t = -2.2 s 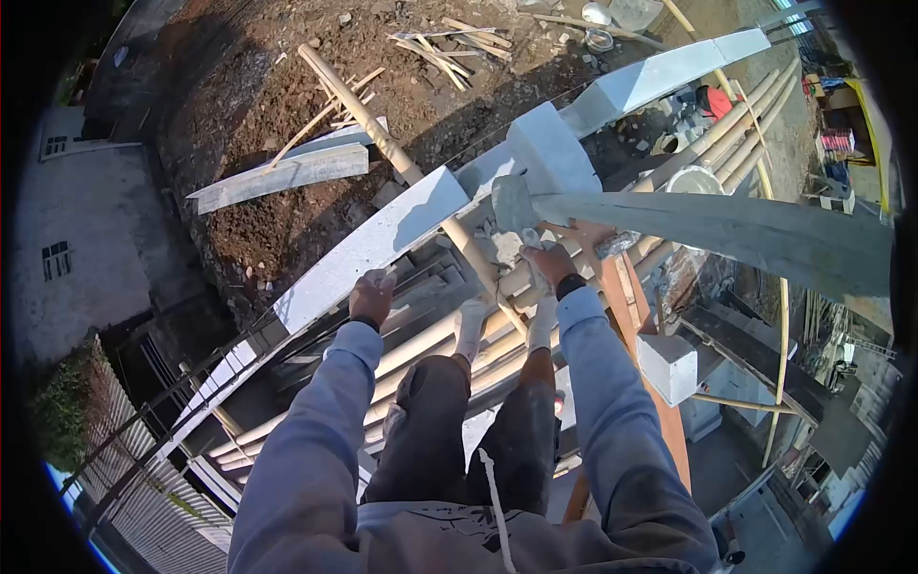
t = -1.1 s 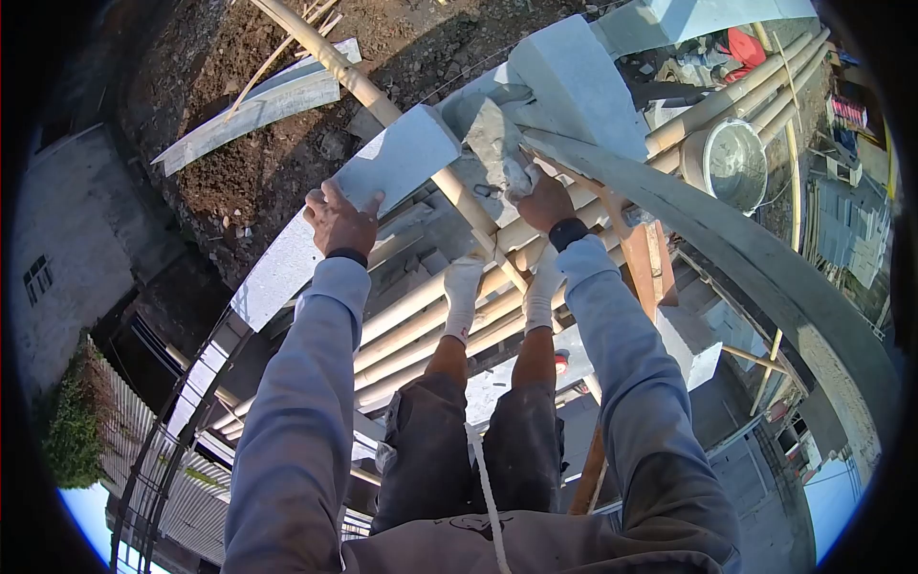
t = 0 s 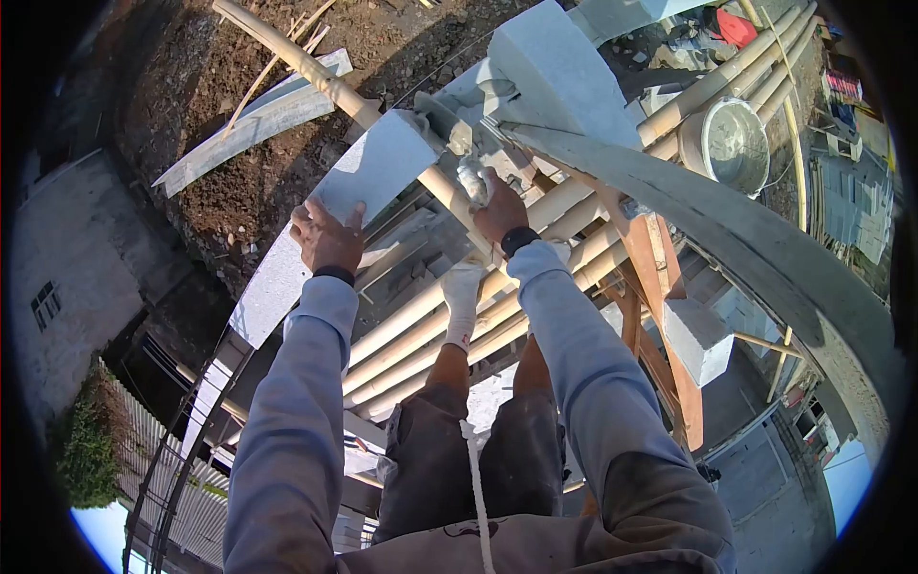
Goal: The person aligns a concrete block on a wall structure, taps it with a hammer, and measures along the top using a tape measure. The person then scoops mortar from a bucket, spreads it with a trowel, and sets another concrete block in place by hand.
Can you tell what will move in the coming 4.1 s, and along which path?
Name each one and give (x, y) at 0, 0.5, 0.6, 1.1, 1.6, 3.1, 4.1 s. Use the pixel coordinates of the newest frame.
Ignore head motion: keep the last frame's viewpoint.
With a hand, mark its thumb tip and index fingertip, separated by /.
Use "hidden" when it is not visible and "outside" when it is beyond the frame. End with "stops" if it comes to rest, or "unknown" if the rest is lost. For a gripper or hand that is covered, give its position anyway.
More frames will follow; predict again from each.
mortar trowel: (462, 149) (468, 192) (482, 190) (514, 112) (549, 68) (488, 65) (492, 163)
right hand: (473, 208)/(487, 173) (479, 275)/(493, 235) (494, 285)/(507, 245) (516, 90)/(510, 91) (528, 52)/(539, 56) (500, 68)/(507, 64) (535, 212)/(554, 185)

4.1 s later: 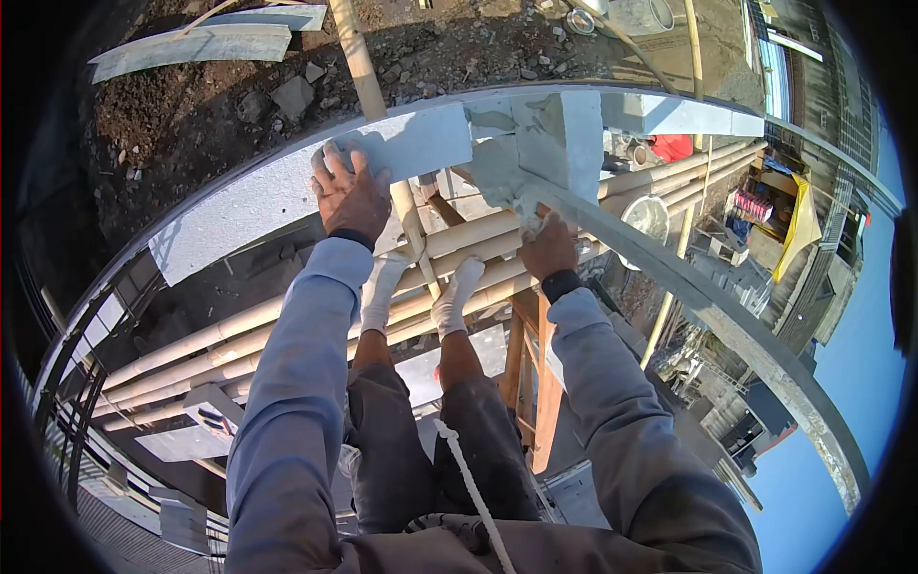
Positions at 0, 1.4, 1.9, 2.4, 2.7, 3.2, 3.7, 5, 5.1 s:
mortar trowel: (509, 184) (562, 169) (533, 127) (573, 166) (565, 185) (493, 192) (467, 175) (613, 347) (605, 340)
left hand: (384, 174)/(353, 147) (382, 176)/(351, 147) (382, 176)/(353, 144) (362, 196)/(340, 159) (343, 254)/(319, 224) (358, 297)/(339, 277) (339, 327)/(323, 315) (407, 284)/(383, 269) (398, 301)/(374, 287)
right hand: (530, 232)/(548, 218) (554, 217)/(582, 194) (527, 161)/(541, 152) (560, 213)/(588, 194) (538, 282)/(570, 259) (484, 239)/(486, 238) (457, 200)/(471, 203) (574, 388)/(567, 384) (569, 376)/(564, 373)

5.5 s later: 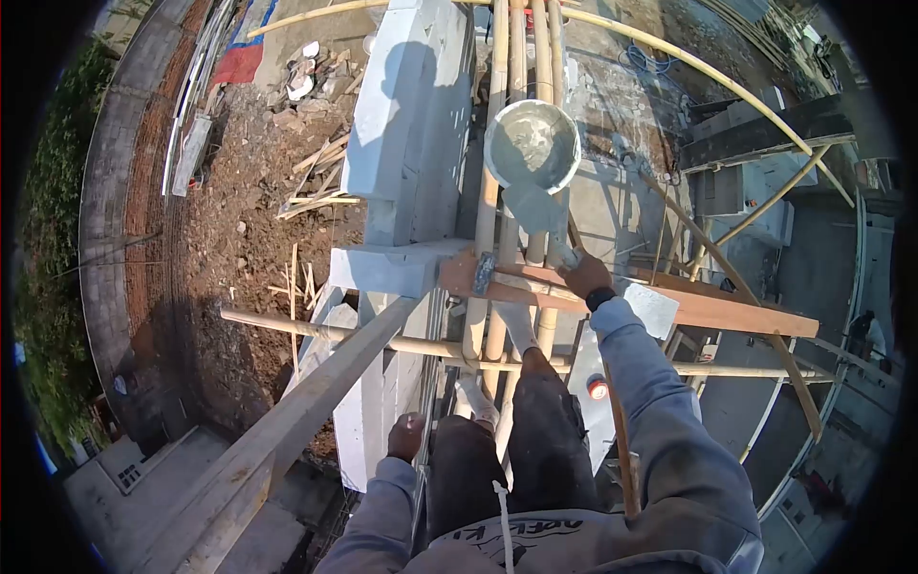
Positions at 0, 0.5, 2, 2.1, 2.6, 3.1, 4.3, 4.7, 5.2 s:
mortar trowel: (544, 221) (528, 162) (533, 330) (505, 354) (414, 296) (402, 298) (537, 189) (532, 181) (526, 171)
small cut concrete block: (650, 310) (650, 310) (650, 310) (650, 310) (650, 310) (650, 310) (650, 310) (616, 305) (626, 303)
left hand: (424, 420)/(419, 417) (472, 403)/(469, 408) (388, 432)/(383, 427) (392, 432)/(389, 428) (420, 479)/(420, 478) (418, 460)/(420, 456) (469, 405)/(466, 405) (465, 392)/(460, 390) (457, 391)/(454, 388)
right hand: (558, 270)/(576, 258) (533, 174)/(540, 173) (518, 407)/(530, 395) (501, 424)/(513, 410) (404, 339)/(420, 332) (372, 328)/(381, 330) (538, 228)/(558, 215) (617, 327)/(636, 271) (634, 334)/(654, 283)

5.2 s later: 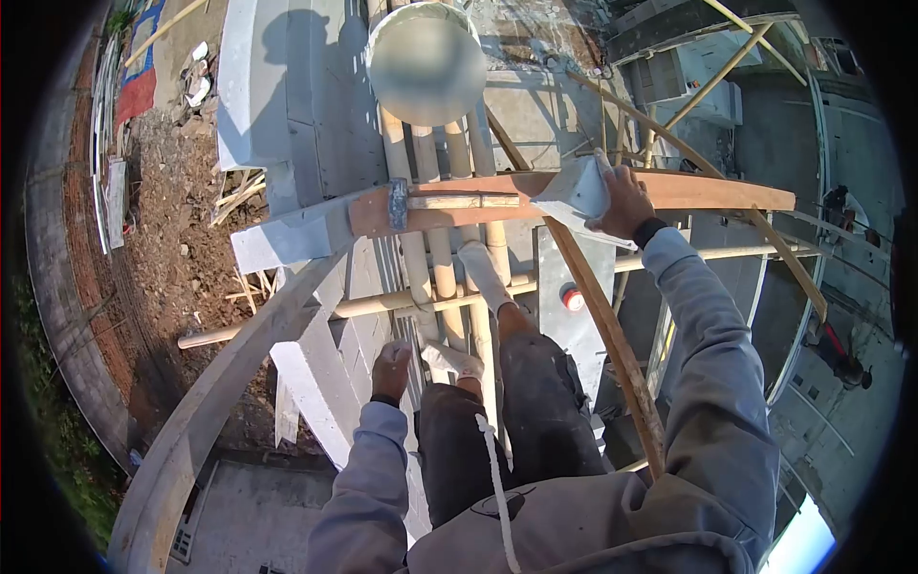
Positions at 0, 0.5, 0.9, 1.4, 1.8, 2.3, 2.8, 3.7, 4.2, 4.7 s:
small cut concrete block: (575, 194) (467, 351) (393, 399) (249, 403) (264, 352) (274, 323) (282, 304) (278, 298) stops
left hand: (404, 347)/(402, 345) (385, 404)/(390, 364) (355, 452)/(358, 417) (343, 445)/(344, 431) (382, 443)/(387, 437) (344, 408)/(340, 405) (304, 365)/(284, 365) (305, 342)/(282, 336) (307, 342)/(284, 336) (263, 339)/(251, 342)
right hand: (594, 227)/(603, 159) (510, 367)/(506, 301) (385, 429)/(374, 355) (269, 423)/(212, 429) (263, 355)/(235, 382) (274, 329)/(249, 352) (278, 310)/(258, 333) (284, 318)/(256, 303) (286, 317)/(260, 297) (285, 318)/(262, 296)

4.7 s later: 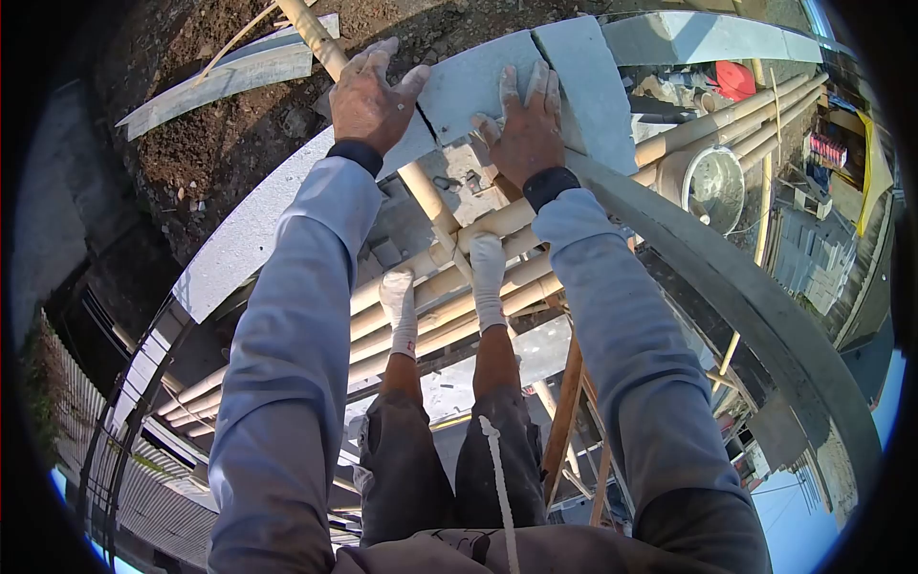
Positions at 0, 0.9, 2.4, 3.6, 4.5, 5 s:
small cut concrete block: (480, 86) (462, 116) (486, 84) stops
left hand: (428, 76)/(396, 47) (430, 92)/(401, 76) (453, 96)/(409, 66) (450, 99)/(419, 75) (451, 98)/(420, 81) (447, 101)/(415, 72)
right hand: (478, 116)/(513, 69) (491, 119)/(518, 90) (501, 98)/(527, 116) (491, 91)/(496, 96) (491, 96)/(498, 99) (487, 99)/(508, 96)

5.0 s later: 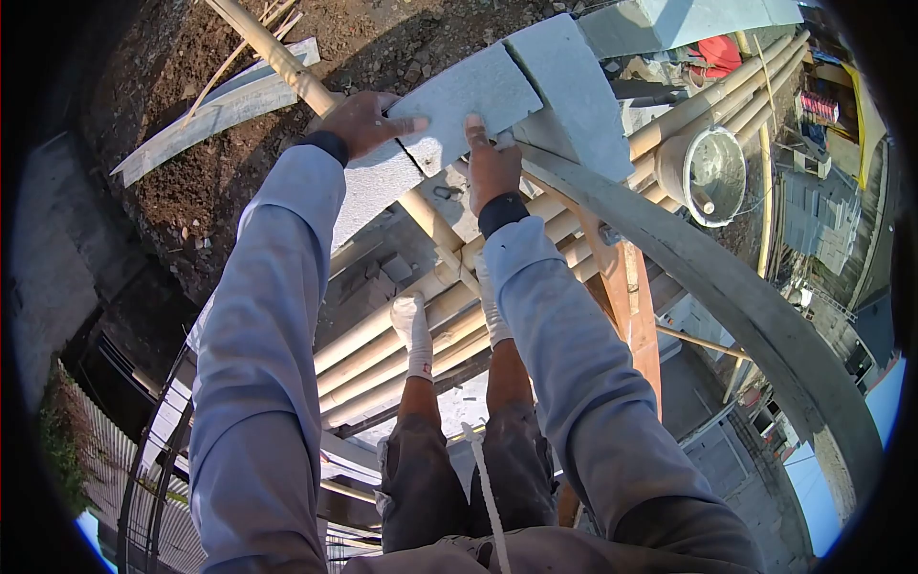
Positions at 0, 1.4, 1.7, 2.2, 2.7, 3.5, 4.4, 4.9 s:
left hand: (425, 130)/(390, 101) (425, 129)/(389, 102) (427, 127)/(390, 103) (429, 130)/(388, 107) (421, 139)/(393, 89) (426, 190)/(434, 157) stops
right hand: (466, 121)/(488, 112) (466, 121)/(492, 114) (468, 119)/(495, 114) (465, 119)/(494, 120) (464, 119)/(490, 126) (461, 119)/(491, 131) stops

